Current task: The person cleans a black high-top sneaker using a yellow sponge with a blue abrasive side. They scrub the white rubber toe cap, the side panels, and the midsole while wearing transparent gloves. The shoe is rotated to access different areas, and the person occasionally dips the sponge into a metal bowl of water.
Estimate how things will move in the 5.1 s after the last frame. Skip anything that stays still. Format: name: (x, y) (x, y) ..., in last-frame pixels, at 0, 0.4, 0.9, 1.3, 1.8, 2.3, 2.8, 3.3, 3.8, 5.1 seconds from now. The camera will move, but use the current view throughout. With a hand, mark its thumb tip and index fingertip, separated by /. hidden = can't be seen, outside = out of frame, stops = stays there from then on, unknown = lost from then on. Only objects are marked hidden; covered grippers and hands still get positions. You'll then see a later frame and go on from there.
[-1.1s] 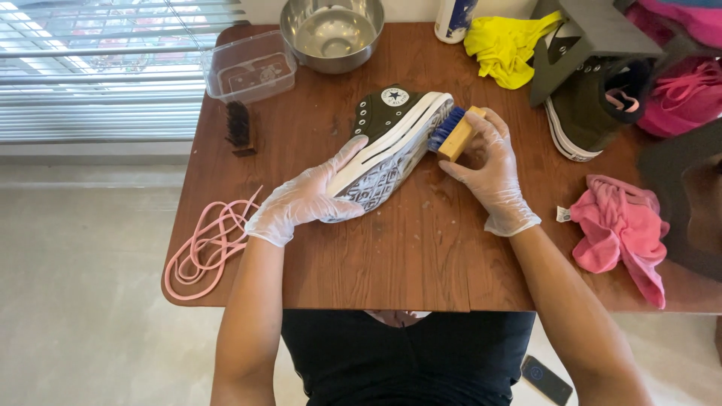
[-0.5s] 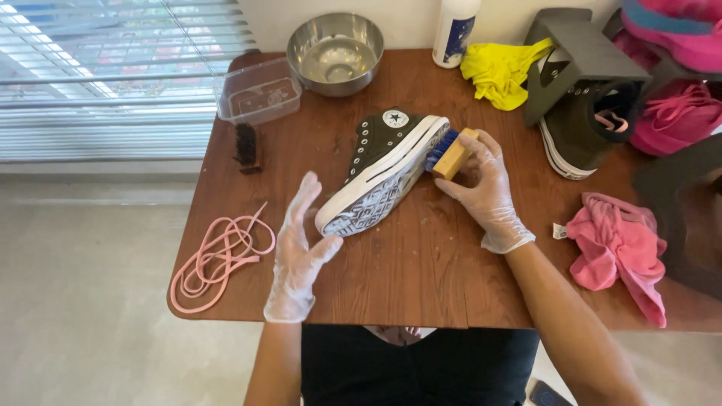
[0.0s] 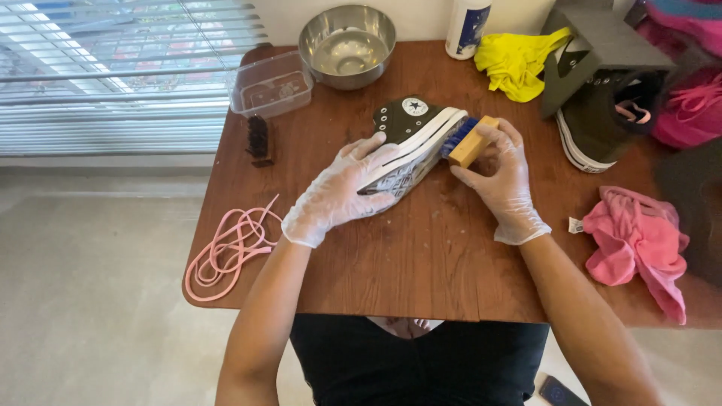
wooden scrub brush with blue bristles: (469, 140) (468, 140) (453, 148) (435, 167) (465, 142) (436, 152) (383, 206) (407, 175) (430, 158) (408, 187)
left hand: (396, 204)/(397, 142) (383, 197)/(379, 140) (382, 190)/(373, 146) (380, 188)/(374, 147) (371, 164)/(372, 133) (367, 171)/(379, 140) (347, 166)/(365, 140) (352, 165)/(369, 140) (353, 165)/(369, 137) (356, 162)/(380, 136)
right hand: (449, 173)/(481, 130) (448, 171)/(480, 129) (432, 182)/(460, 141) (415, 203)/(438, 163) (437, 170)/(475, 138) (409, 177)/(450, 137) (373, 255)/(405, 189) (385, 214)/(430, 156) (403, 191)/(450, 163) (384, 222)/(430, 194)

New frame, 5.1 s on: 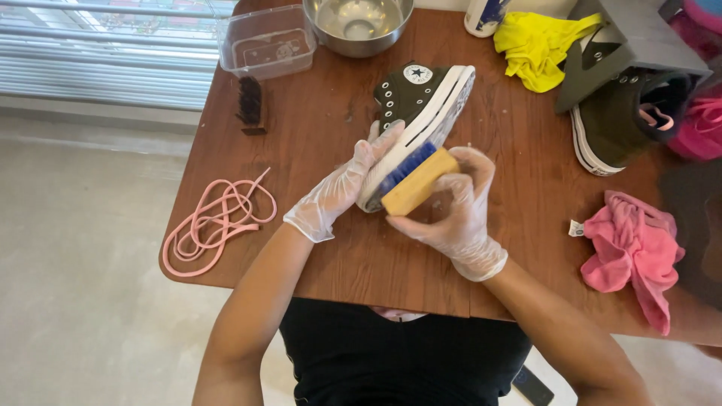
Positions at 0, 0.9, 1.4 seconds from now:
wooden scrub brush with blue bristles: (416, 180) (427, 183) (442, 159)
left hand: (359, 146)/(388, 120) (387, 166)/(395, 128) (388, 169)/(395, 129)
right hand: (387, 216)/(440, 191) (412, 228)/(422, 162) (423, 202)/(440, 144)

